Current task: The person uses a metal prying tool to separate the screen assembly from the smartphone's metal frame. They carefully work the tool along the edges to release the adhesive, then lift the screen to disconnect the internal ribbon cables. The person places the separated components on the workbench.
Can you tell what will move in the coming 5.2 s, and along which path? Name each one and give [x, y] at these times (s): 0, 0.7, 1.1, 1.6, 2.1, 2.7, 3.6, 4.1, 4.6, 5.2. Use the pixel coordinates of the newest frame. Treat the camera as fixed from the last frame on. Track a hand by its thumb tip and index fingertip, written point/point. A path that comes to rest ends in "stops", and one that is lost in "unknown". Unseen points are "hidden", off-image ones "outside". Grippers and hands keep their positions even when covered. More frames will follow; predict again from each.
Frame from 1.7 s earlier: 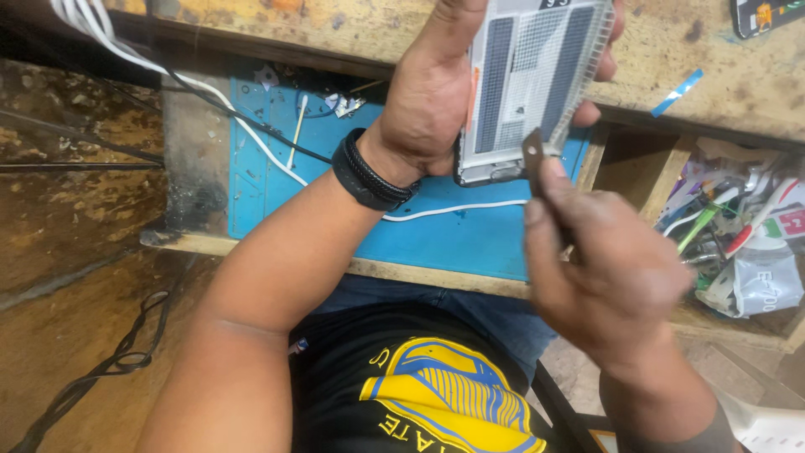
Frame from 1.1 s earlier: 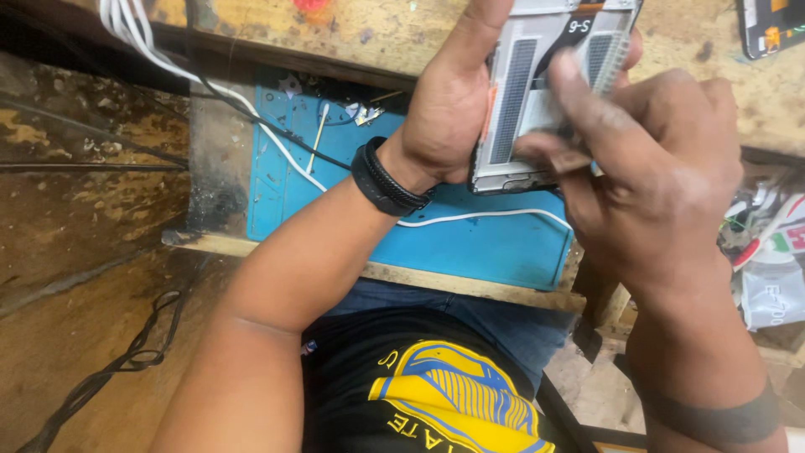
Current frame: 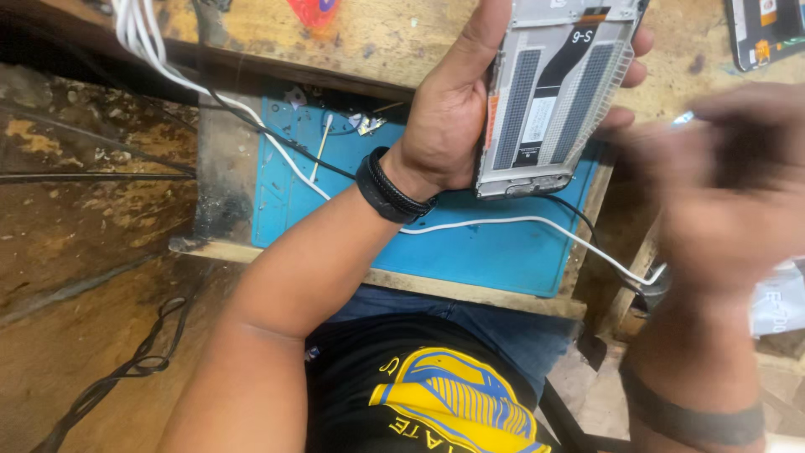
smartphone metal frame: [556, 86] [538, 76] [537, 80] [534, 81] [540, 79] [533, 79] [530, 78] [534, 75] [535, 68] [548, 68]
flat brown metal prying blade: [717, 138] [642, 142] [700, 131] [615, 99] [607, 48] [574, 142] [544, 135] [526, 130] [494, 120] hidden
clear ribbed plastic strip: [604, 101] [590, 56] [597, 62] [586, 48] [587, 48] [588, 48] hidden hidden hidden hidden
left hand: outside/[594, 25] outside/[570, 18] outside/[576, 30] [435, 21]/[570, 14] [445, 31]/[580, 28] [439, 30]/[562, 23] outside/[568, 17] outside/[572, 16] outside/[571, 12] [442, 8]/[574, 13]
right hand: [647, 138]/[700, 109] [568, 123]/[623, 113] [593, 122]/[642, 93] [596, 146]/[645, 85] [613, 98]/[628, 54] [572, 161]/[584, 152] [772, 78]/[771, 54] [527, 144]/[549, 114] [491, 137]/[514, 124] [520, 155]/[557, 127]

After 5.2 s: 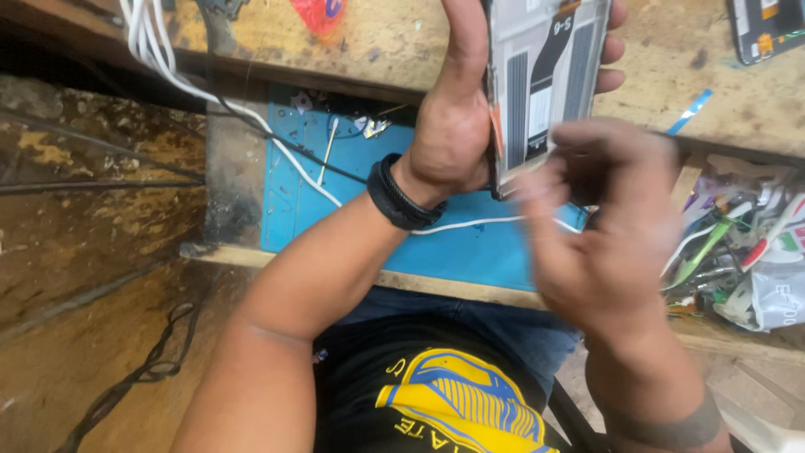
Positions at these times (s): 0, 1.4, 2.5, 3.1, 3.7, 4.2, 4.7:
smartphone metal frame: [546, 76] [571, 78] [529, 74] [538, 77] [673, 60] outside outside
screen panel with orange ribbon cable: hidden hidden hidden hidden [545, 72] [566, 56] [564, 26]
left hand: [443, 19]/[569, 23] outside/[621, 21] outside/[573, 25] [463, 29]/[556, 14] [503, 39]/outside [544, 44]/outside [553, 49]/outside
right hand: [522, 159]/[558, 132] outside [524, 265]/[527, 278] [480, 212]/[613, 121] [605, 183]/[696, 81] outside/[783, 86] outside

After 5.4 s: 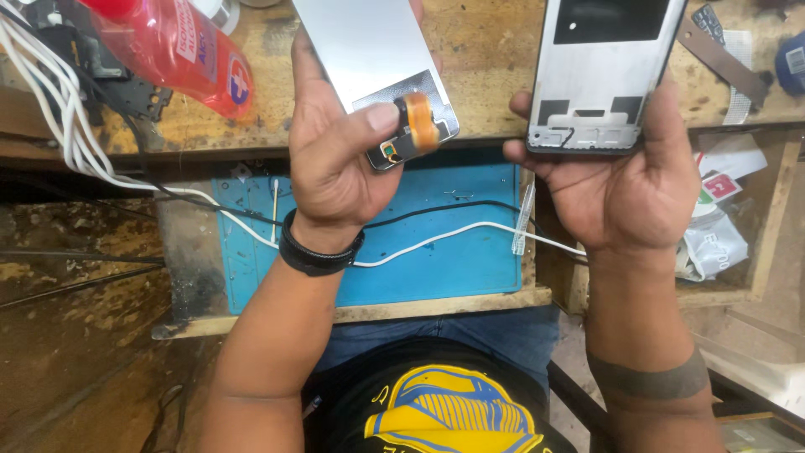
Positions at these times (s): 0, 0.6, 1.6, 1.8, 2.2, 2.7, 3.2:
smartphone metal frame: [604, 50] [539, 83] [537, 56] stops
screen panel with orange ribbon cable: [371, 60] [361, 58] [396, 31] stops
left hand: [387, 114]/outside [362, 59]/[311, 7] [499, 372]/[511, 317] outside [388, 444]/[401, 395] [47, 209]/[28, 178] [12, 117]/[3, 121]
right hand: [681, 91]/[605, 48] [610, 117]/[608, 91] [524, 177]/[632, 88] [533, 165]/[643, 68] [523, 169]/[630, 78] [518, 162]/[626, 78] [514, 157]/[613, 76]

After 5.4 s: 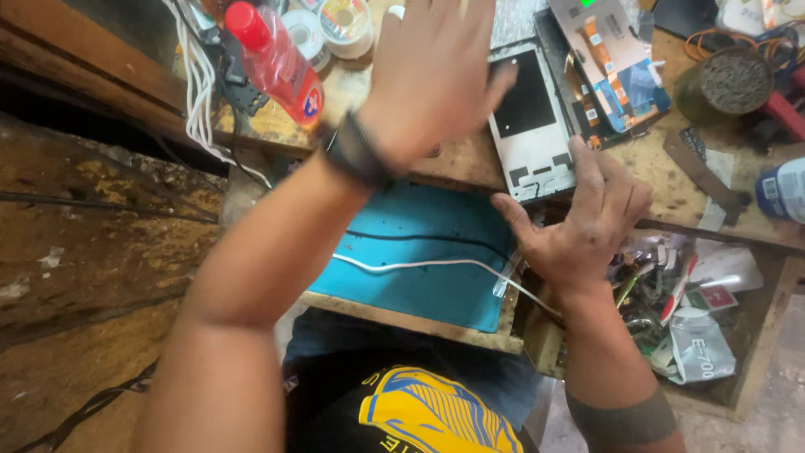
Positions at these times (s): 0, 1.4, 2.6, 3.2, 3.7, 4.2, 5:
smartphone metal frame: [528, 121] [528, 121] [496, 139] [502, 142] [501, 146] [501, 145] [519, 171]
left hand: [502, 96]/[479, 24] [441, 154]/[442, 116] [463, 189]/[457, 170] [458, 193]/[454, 169] [452, 199]/[451, 173] [453, 200]/[450, 169] [446, 202]/[437, 197]
right hand: [496, 196]/[579, 150] [486, 203]/[579, 143] [463, 223]/[548, 164] [474, 223]/[537, 172] [477, 227]/[528, 177] [477, 231]/[536, 185] [767, 377]/[773, 373]

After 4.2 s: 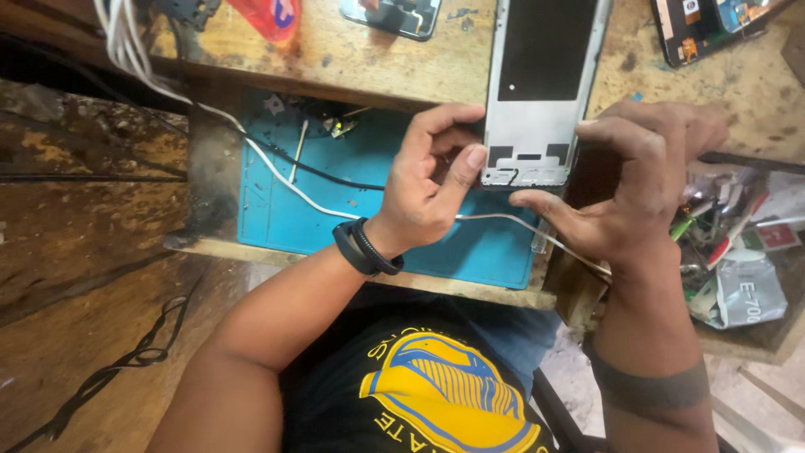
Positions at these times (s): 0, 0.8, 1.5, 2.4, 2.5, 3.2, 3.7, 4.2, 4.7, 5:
smartphone metal frame: [543, 76] [569, 112] [608, 145] [540, 122] [537, 117] [534, 116] stops
curved metal tweezers: hidden hidden hidden [749, 163] [739, 150] [733, 181] [728, 166] [729, 155] [730, 158] [727, 149]
left hand: [479, 157]/[473, 115] [472, 166]/[460, 160] [525, 163]/[584, 132] [544, 164]/[578, 127] [542, 163]/[584, 126] [546, 165]/[601, 145] [549, 162]/[611, 132] [556, 162]/[604, 134] [549, 164]/[600, 140] [549, 165]/[598, 140]
right hand: [512, 195]/[594, 131] outside [667, 249]/[678, 249] [739, 176]/[721, 163] [728, 155]/[720, 143] [701, 171]/[732, 169] [694, 140]/[715, 143] [697, 137]/[710, 134] [687, 144]/[709, 131] [678, 145]/[706, 122]

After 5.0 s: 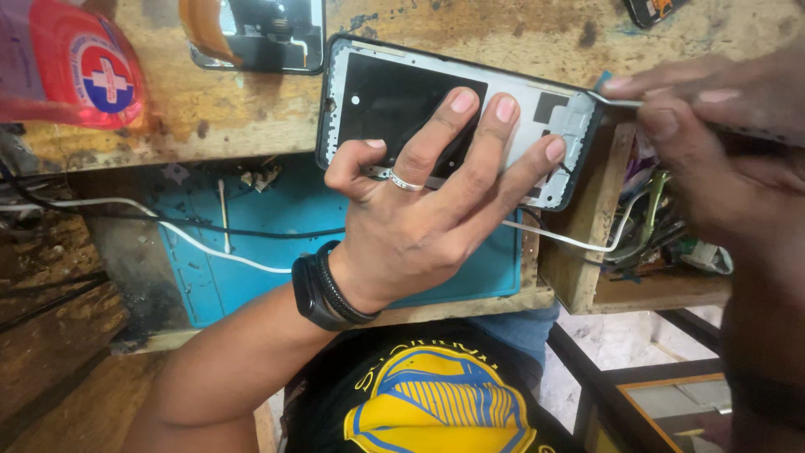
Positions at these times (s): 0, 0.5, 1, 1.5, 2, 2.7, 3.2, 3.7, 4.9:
smartphone metal frame: [458, 122] [462, 126] [454, 123] [459, 122] [448, 106] [450, 104] [451, 106] [453, 114] [507, 157]
curved metal tweezers: [717, 123] [667, 113] [650, 109] [626, 87] [564, 74] [482, 40] [486, 33] outside outside
left hand: [498, 174]/[551, 139] [497, 180]/[550, 144] [497, 182]/[546, 144] [494, 179]/[535, 151] [480, 181]/[511, 168] [493, 187]/[522, 171] [484, 185]/[514, 159] [483, 170]/[535, 134] [490, 197]/[476, 204]
right hand: [655, 119]/[687, 93] [611, 105]/[639, 75] [593, 102]/[614, 73] [575, 87]/[582, 60] [496, 60]/[506, 29] [431, 37]/[442, 7] [389, 13]/[407, 40] outside [778, 13]/[752, 21]

